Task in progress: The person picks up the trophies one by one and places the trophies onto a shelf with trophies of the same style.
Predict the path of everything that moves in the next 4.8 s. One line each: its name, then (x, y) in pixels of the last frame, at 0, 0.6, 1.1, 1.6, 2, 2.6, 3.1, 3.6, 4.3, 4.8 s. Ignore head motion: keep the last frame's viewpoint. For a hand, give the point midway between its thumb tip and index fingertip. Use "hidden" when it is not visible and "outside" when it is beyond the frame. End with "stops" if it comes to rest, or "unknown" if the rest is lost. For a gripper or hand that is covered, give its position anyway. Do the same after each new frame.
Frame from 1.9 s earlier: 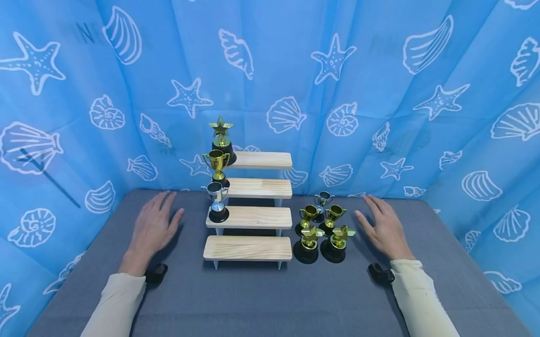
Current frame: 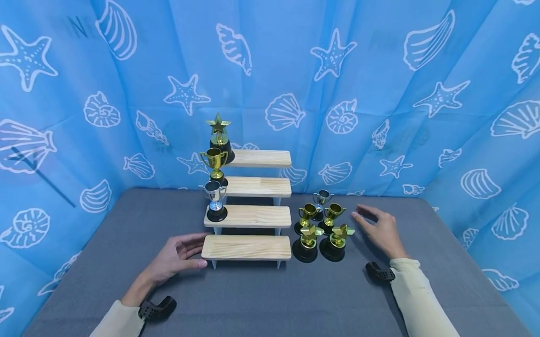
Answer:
gold star trophy: (337, 242) (337, 242) (337, 242) (337, 242) (336, 242) (336, 242) (339, 238) (347, 230) (358, 209) (348, 191)
right hand: (361, 210) (361, 218) (348, 235) (342, 239) (340, 242) (339, 242) (344, 241) (349, 231) (358, 210) (350, 194)

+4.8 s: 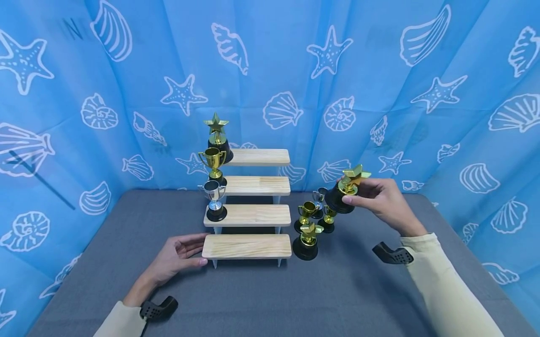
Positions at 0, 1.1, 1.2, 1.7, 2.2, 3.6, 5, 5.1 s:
gold star trophy: (347, 188) (310, 149) (307, 146) (289, 139) (276, 137) (266, 139) (251, 139) (250, 139)
right hand: (348, 191) (310, 153) (307, 151) (289, 142) (276, 141) (266, 143) (253, 141) (253, 140)

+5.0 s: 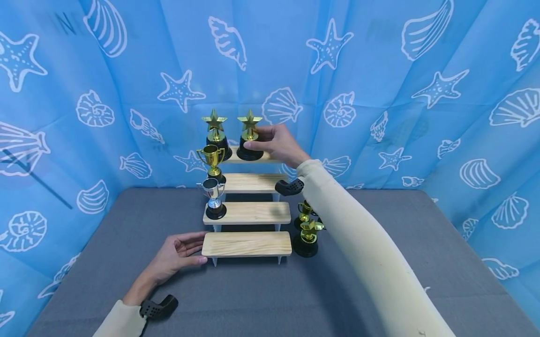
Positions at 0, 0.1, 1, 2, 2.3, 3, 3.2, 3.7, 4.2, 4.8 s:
right hand: (252, 138) (252, 137) (252, 137) (261, 135) (268, 135) (284, 148) (288, 154) (303, 175) (310, 190) (324, 205)

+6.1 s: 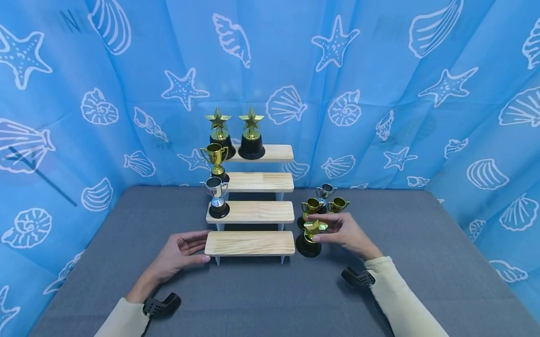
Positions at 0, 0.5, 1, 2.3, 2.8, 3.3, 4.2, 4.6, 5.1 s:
gold star trophy: (311, 237) (311, 236) (311, 236) (311, 236) (311, 234) (314, 231) (318, 224) (320, 212) (319, 198)
right hand: (316, 227) (315, 233) (314, 237) (312, 238) (314, 237) (317, 233) (319, 224) (318, 211) (317, 198)

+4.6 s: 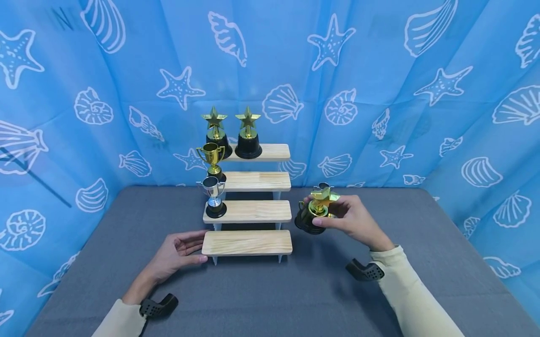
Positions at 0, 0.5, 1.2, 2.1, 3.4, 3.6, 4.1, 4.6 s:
gold star trophy: (317, 211) (316, 197) (311, 168) (298, 144) (283, 135) (283, 135) (280, 133) (278, 132)
right hand: (315, 210) (314, 197) (309, 170) (296, 147) (281, 140) (281, 140) (279, 137) (277, 138)

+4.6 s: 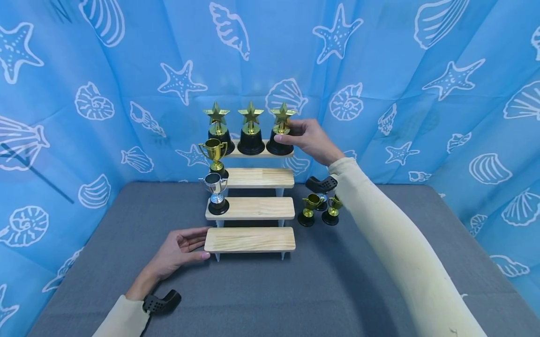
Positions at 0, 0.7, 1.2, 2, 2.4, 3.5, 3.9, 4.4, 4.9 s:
right hand: (280, 134) (279, 133) (278, 134) (280, 132) (289, 132) (307, 152) (312, 165) (318, 181) (328, 192)

